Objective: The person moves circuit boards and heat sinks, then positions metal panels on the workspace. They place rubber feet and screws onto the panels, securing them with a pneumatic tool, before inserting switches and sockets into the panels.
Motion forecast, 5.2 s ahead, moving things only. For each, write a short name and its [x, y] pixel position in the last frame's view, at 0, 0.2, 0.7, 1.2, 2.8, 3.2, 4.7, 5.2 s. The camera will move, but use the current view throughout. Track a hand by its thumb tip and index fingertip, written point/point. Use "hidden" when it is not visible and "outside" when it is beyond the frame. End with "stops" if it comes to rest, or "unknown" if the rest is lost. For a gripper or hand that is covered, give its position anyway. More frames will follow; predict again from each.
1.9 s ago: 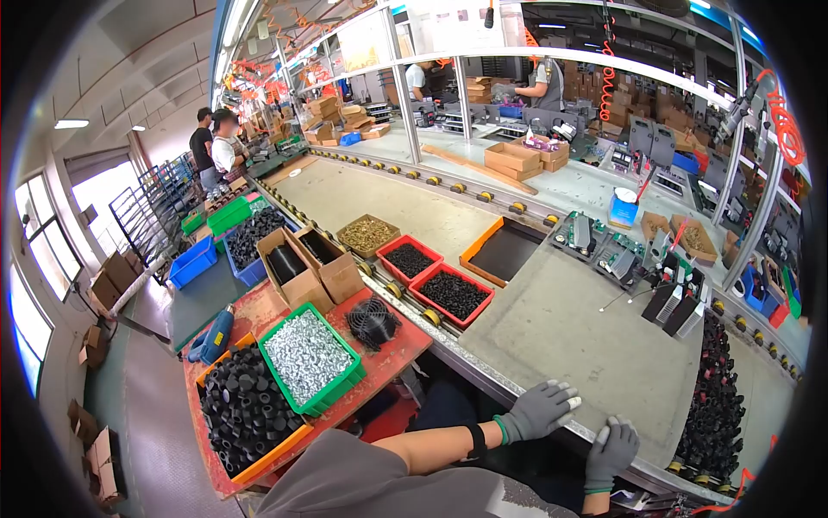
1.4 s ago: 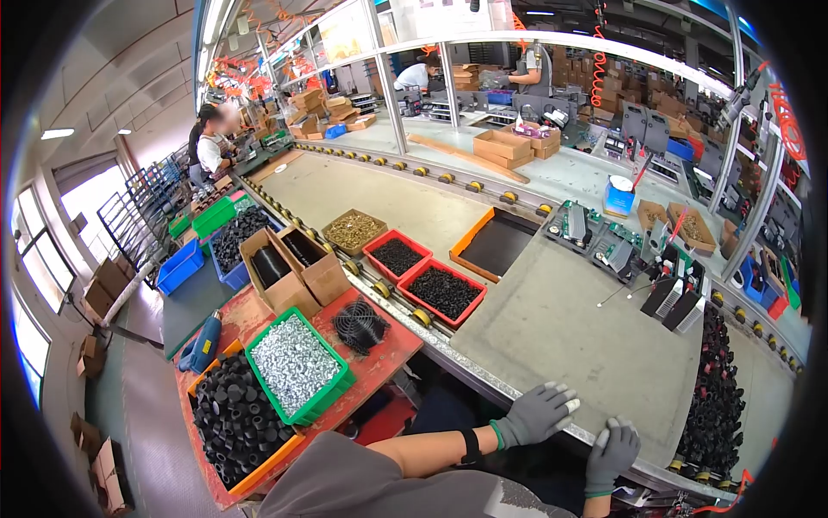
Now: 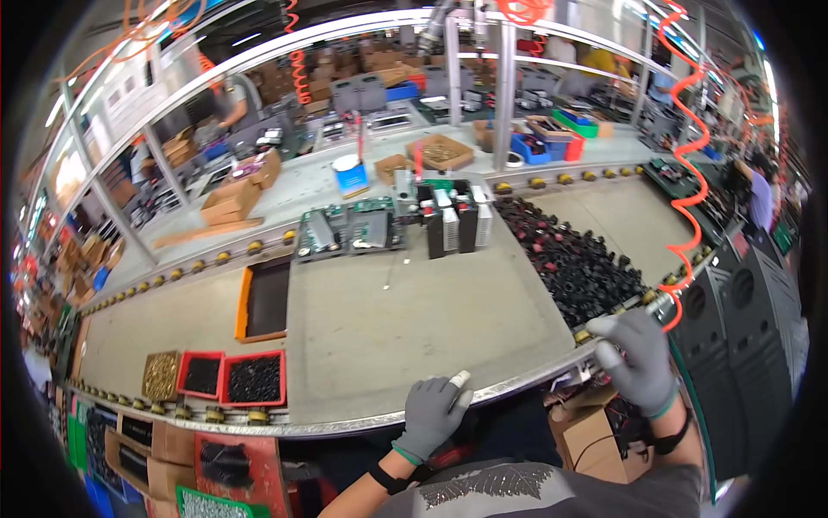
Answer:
gray metal panel: hidden hidden hidden hidden hidden hidden [377, 386] [397, 365]
gray metal panel: hidden hidden hidden hidden hidden hidden [505, 356] [472, 346]
left hand: [469, 394]/[466, 376] [483, 391]/[483, 372] [493, 393]/[489, 378] [500, 391]/[494, 372] unknown
right hand: [604, 348]/[600, 329] [774, 296]/[776, 273] unknown

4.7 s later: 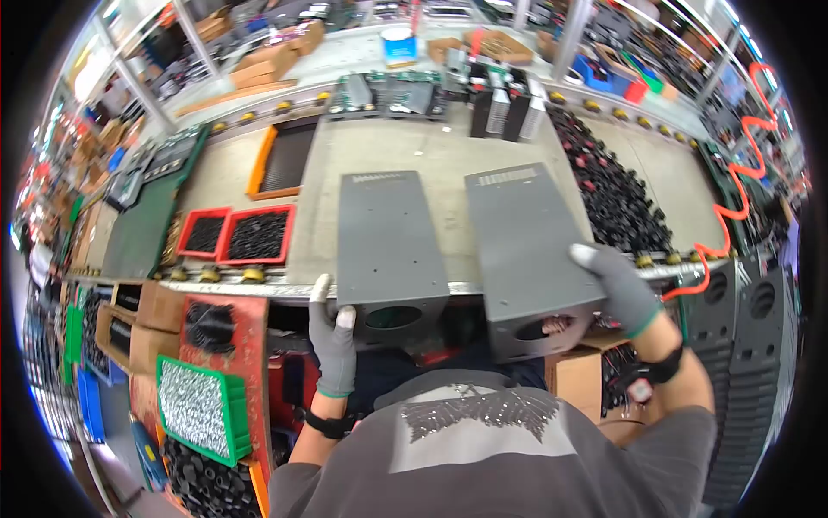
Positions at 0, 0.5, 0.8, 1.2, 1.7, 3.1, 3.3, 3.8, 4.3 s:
gray metal panel: [388, 253] [414, 235] stops
gray metal panel: [530, 253] [495, 236] stops
red pneumatic screwdriver: [620, 313] [620, 313] [620, 313] [620, 313] [620, 313] [620, 313] [622, 314] [657, 266] [567, 234]
left hand: [348, 308]/[330, 279] [399, 305]/[373, 271] [332, 317]/[305, 283] [136, 490]/[127, 482] [177, 468]/[168, 464] [165, 471]/[158, 463] [167, 471]/[160, 464] [164, 472]/[159, 468] [141, 480]/[136, 476]
right hand: [580, 249]/[558, 252] [517, 251]/[526, 224] [452, 307]/[453, 261] [454, 307]/[446, 256] [461, 307]/[453, 258] [620, 315]/[628, 315] [619, 309]/[627, 312] [687, 253]/[668, 240] [558, 201]/[561, 198]

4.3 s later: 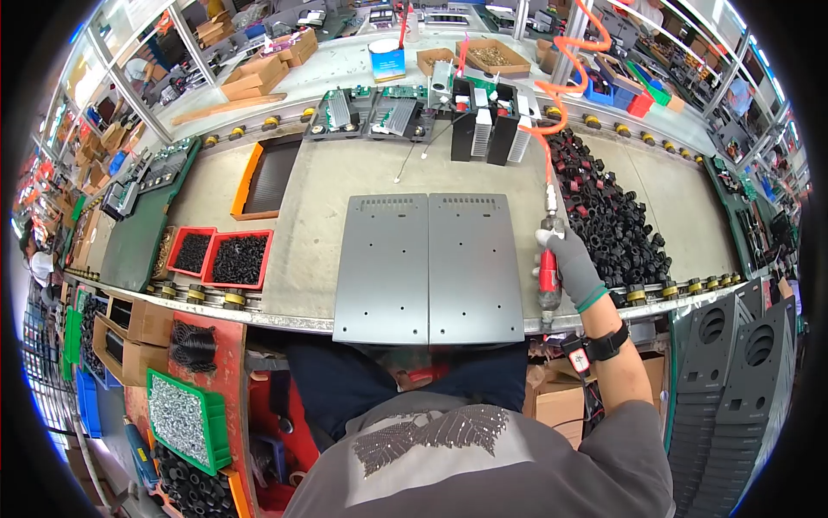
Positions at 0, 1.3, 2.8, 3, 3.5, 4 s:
red pneumatic screwdriver: [549, 272] [577, 245] [565, 285] stops
black rubber foot: hidden [406, 260] [388, 259] stops
left hand: [133, 480]/[128, 475] [430, 276]/[421, 231] [412, 304]/[397, 281] [395, 295]/[370, 269] [387, 312]/[363, 263] [361, 320]/[344, 282]
right hand: [539, 238]/[545, 232] [551, 248]/[570, 195] [528, 288]/[539, 262] stops

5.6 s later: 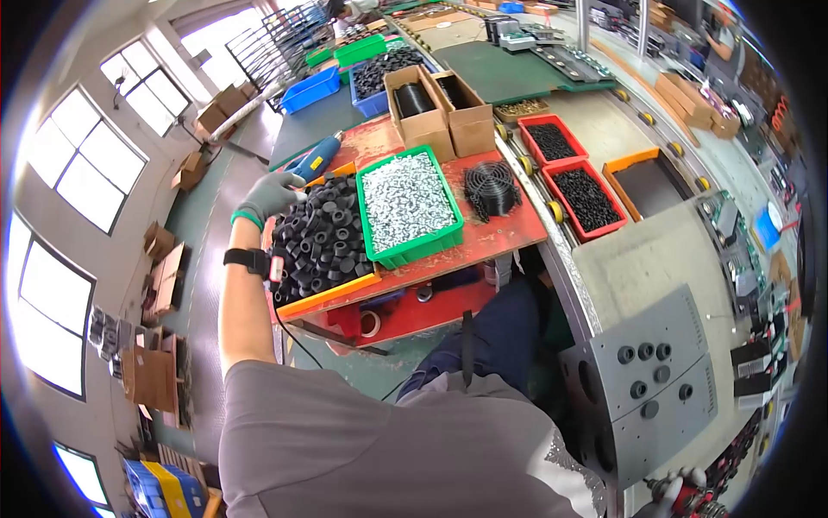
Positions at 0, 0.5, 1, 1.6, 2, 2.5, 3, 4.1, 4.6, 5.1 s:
handful of silver screws: hidden hidden hidden hidden [405, 179] [382, 179] [366, 180] [654, 427] [651, 427] [650, 435]
left hand: [303, 197]/[302, 185] [349, 206]/[350, 195] [653, 321]/[671, 310] [411, 172]/[407, 144] [410, 180]/[410, 170] [376, 151]/[388, 156] [372, 155]/[383, 156] [675, 422]/[671, 435] [668, 421]/[663, 434] [669, 437]/[657, 445]
right hand: [679, 476]/[697, 483] [674, 481]/[693, 476] [679, 486]/[701, 482] [682, 479]/[699, 467] [681, 478]/[698, 466] [683, 478]/[701, 467] [679, 479]/[700, 468] outside/[711, 507] [691, 517]/[720, 497] [686, 509]/[716, 489]

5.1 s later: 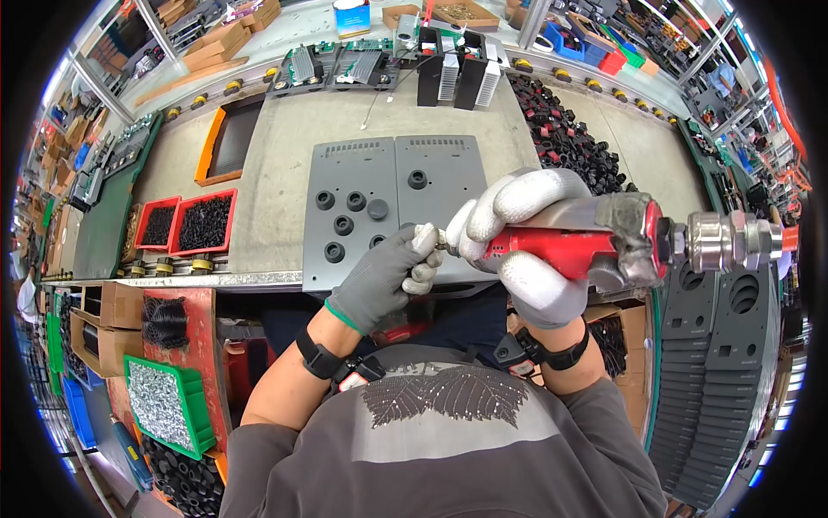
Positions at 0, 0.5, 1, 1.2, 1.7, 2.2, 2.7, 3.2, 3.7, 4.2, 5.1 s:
red pneumatic screwdriver: [569, 245] [592, 262] [607, 272] [601, 271] [573, 248] [551, 223] [573, 206] [588, 206] [567, 215] [564, 221] [498, 245]
black rubber foot: [409, 235] [409, 235] [463, 267] [460, 261] [490, 265] [490, 267] [491, 265] [491, 265] [491, 265] [491, 265] hidden
black rubber foot: [376, 241] [376, 241] [376, 241] [376, 241] [376, 241] [376, 241] [376, 241] [376, 241] [376, 241] [376, 241] [416, 272]
left hand: [432, 234]/[442, 247] [394, 232]/[396, 226] [459, 265]/[454, 254] [463, 269]/[458, 250] [492, 281]/[480, 265] [492, 285]/[471, 271] [485, 269]/[480, 255] [440, 230]/[461, 238] [425, 234]/[446, 241] [432, 237]/[452, 239] [419, 286]/[405, 266]
right hand: [512, 272]/[511, 203] [531, 283]/[536, 226] [554, 280]/[563, 243] [545, 274]/[553, 247] [519, 258]/[528, 234] [499, 243]/[508, 218] [525, 229]/[524, 198] [527, 225]/[525, 169] [509, 233]/[505, 175] [505, 241]/[503, 182] [439, 272]/[434, 230]

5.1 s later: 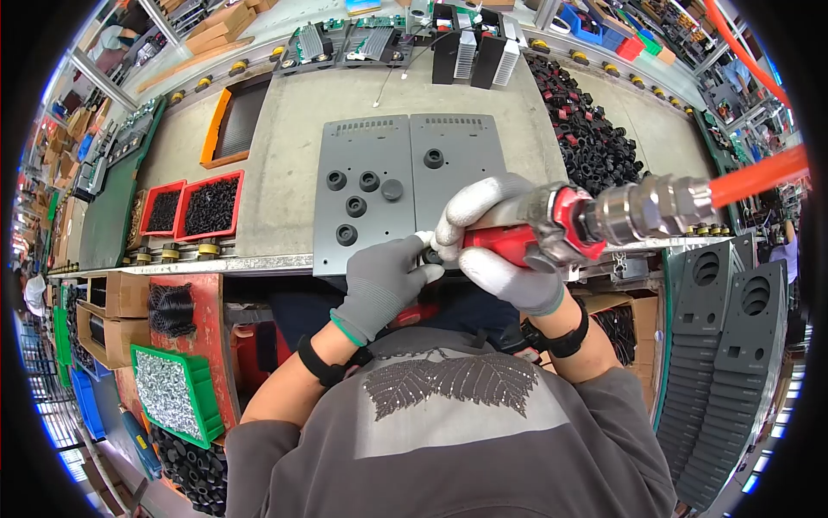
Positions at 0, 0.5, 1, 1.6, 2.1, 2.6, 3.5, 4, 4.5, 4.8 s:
red pneumatic screwdriver: [528, 236] [466, 216] [461, 206] [552, 197] [552, 197] [533, 217] [418, 208] [400, 201] [520, 185] [530, 191]
left hand: [436, 271]/[421, 250] [435, 276]/[414, 263] [437, 276]/[416, 259] [421, 237]/[439, 237] [401, 216]/[424, 234] [355, 230]/[343, 214] [405, 280]/[381, 268] [404, 274]/[386, 251] [393, 226]/[417, 227] [401, 228]/[421, 220]
right hand: [464, 263]/[460, 217] [419, 250]/[409, 221] [420, 242]/[412, 217] [462, 235]/[455, 174] [470, 226]/[462, 162] [438, 252]/[430, 190] [373, 248]/[364, 225] [367, 245]/[353, 214] [432, 227]/[419, 171] [440, 228]/[433, 174]

